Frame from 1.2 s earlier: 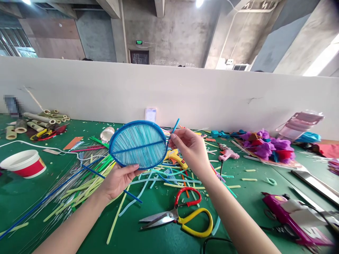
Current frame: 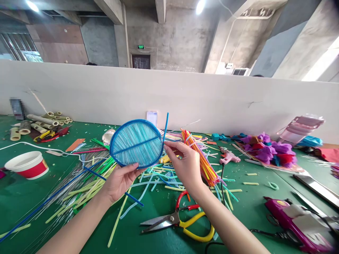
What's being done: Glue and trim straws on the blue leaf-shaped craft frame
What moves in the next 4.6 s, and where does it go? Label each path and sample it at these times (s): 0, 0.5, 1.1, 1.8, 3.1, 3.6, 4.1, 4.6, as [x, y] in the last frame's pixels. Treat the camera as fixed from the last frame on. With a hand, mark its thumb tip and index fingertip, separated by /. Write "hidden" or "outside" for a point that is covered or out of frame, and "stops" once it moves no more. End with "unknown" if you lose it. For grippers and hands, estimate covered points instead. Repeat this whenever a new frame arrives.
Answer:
blue leaf-shaped craft frame: [137, 144] [136, 144] [144, 145] [156, 150] [159, 168] [157, 168] [160, 169] [159, 172]
left hand: [138, 164]/[135, 147] [139, 163]/[137, 148] [137, 162]/[138, 150] [146, 150]/[144, 149] [147, 167]/[145, 165] [148, 168]/[145, 166] [148, 166]/[146, 159] [150, 168]/[149, 155]
right hand: [167, 146]/[162, 144] [164, 150]/[160, 143] [169, 148]/[167, 133] [175, 151]/[181, 139] [172, 176]/[174, 166] [176, 173]/[172, 170] [180, 171]/[171, 163] [179, 166]/[172, 158]

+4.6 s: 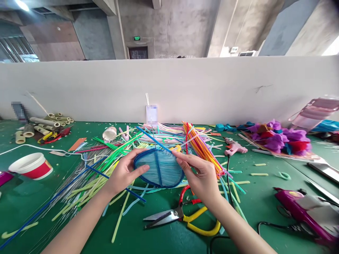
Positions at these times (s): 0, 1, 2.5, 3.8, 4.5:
blue leaf-shaped craft frame: [158, 168] [158, 169] [156, 172] [160, 179] [160, 179]
left hand: [149, 164]/[148, 151] [151, 149]/[148, 150] [152, 156]/[152, 159] [156, 169]/[156, 170] [156, 167]/[155, 169]
right hand: [179, 161]/[172, 152] [170, 173]/[166, 154] [173, 172]/[170, 174] [178, 165]/[177, 168] [186, 153]/[174, 154]

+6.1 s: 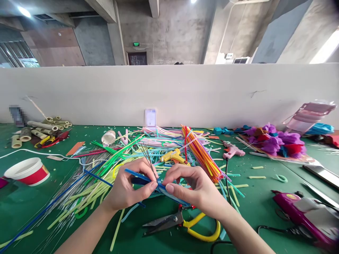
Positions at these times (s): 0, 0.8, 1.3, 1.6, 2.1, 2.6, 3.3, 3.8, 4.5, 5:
blue leaf-shaped craft frame: [160, 188] [158, 178] [157, 176] [156, 176] [156, 176] [156, 177] [155, 177] [155, 177] stops
left hand: [155, 182]/[155, 182] [153, 164]/[153, 166] [153, 160]/[152, 163] [152, 160]/[150, 162] [152, 160]/[151, 161] [153, 161]/[152, 163] [150, 160]/[149, 162] [152, 160]/[151, 162] [149, 161]/[150, 162] [149, 163]/[150, 164]
right hand: [165, 187]/[165, 187] [188, 154]/[184, 164] [172, 170]/[167, 159] [169, 173]/[161, 162] [171, 173]/[164, 170] [174, 173]/[168, 172] [175, 175]/[175, 181] [168, 175]/[160, 162] [163, 172]/[158, 165] [162, 171]/[158, 166]

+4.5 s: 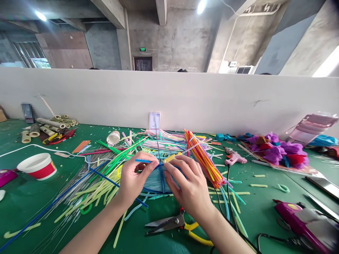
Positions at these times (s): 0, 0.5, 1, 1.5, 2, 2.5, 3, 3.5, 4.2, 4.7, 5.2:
blue leaf-shaped craft frame: [160, 179] [162, 180] [163, 181] [163, 183] [164, 182] [162, 179] [161, 177] [162, 178] [157, 169] [165, 158] [156, 162]
left hand: [156, 162]/[157, 164] [156, 164]/[157, 165] [158, 166]/[160, 168] [157, 170]/[160, 172] [159, 169]/[161, 171] [155, 163]/[157, 165] [153, 159]/[154, 160] [156, 161]/[157, 163] [153, 156]/[150, 152] [171, 184]/[164, 153] [144, 157]/[148, 152]
right hand: [168, 174]/[164, 167] [167, 173]/[164, 167] [170, 172]/[165, 169] [165, 180]/[165, 172] [168, 173]/[168, 173] [174, 169]/[172, 168] [180, 164]/[171, 164] [172, 169]/[173, 170] [177, 163]/[174, 160] [167, 176]/[167, 168] [190, 223]/[179, 209]

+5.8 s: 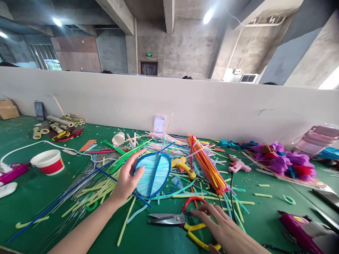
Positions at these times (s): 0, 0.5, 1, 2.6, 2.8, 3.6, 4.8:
blue leaf-shaped craft frame: [153, 174] [149, 177] [154, 173] [157, 174] [157, 173] [161, 175] [158, 178]
scissors with red and yellow handles: [184, 220] [187, 220] [190, 226] hidden [194, 213] [199, 211] [201, 209]
left hand: [144, 166]/[145, 151] [144, 164]/[149, 157] [149, 176]/[159, 165] [156, 181]/[165, 173] [155, 181]/[165, 172] [159, 187]/[169, 179] [156, 185]/[166, 179]
right hand: [217, 242]/[190, 212] [202, 226]/[189, 211] [190, 229]/[182, 231] unknown

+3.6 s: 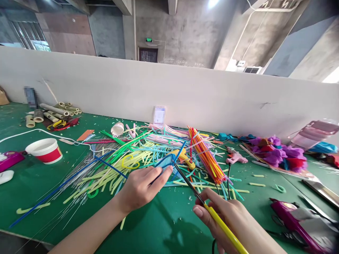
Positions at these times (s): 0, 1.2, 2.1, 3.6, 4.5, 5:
blue leaf-shaped craft frame: [163, 165] [161, 167] [149, 163] [170, 176] [171, 178] [171, 180]
scissors with red and yellow handles: [200, 199] [202, 197] [188, 205] [194, 206] stops
left hand: [160, 176]/[172, 168] [158, 174]/[168, 169] [147, 156]/[151, 149] [165, 166]/[164, 155] [164, 167]/[170, 161] [164, 169]/[170, 165]
right hand: [191, 205]/[199, 211] [192, 201]/[199, 205] [182, 190]/[178, 171] [180, 166]/[177, 161] [179, 169]/[178, 163] [180, 174]/[175, 171]

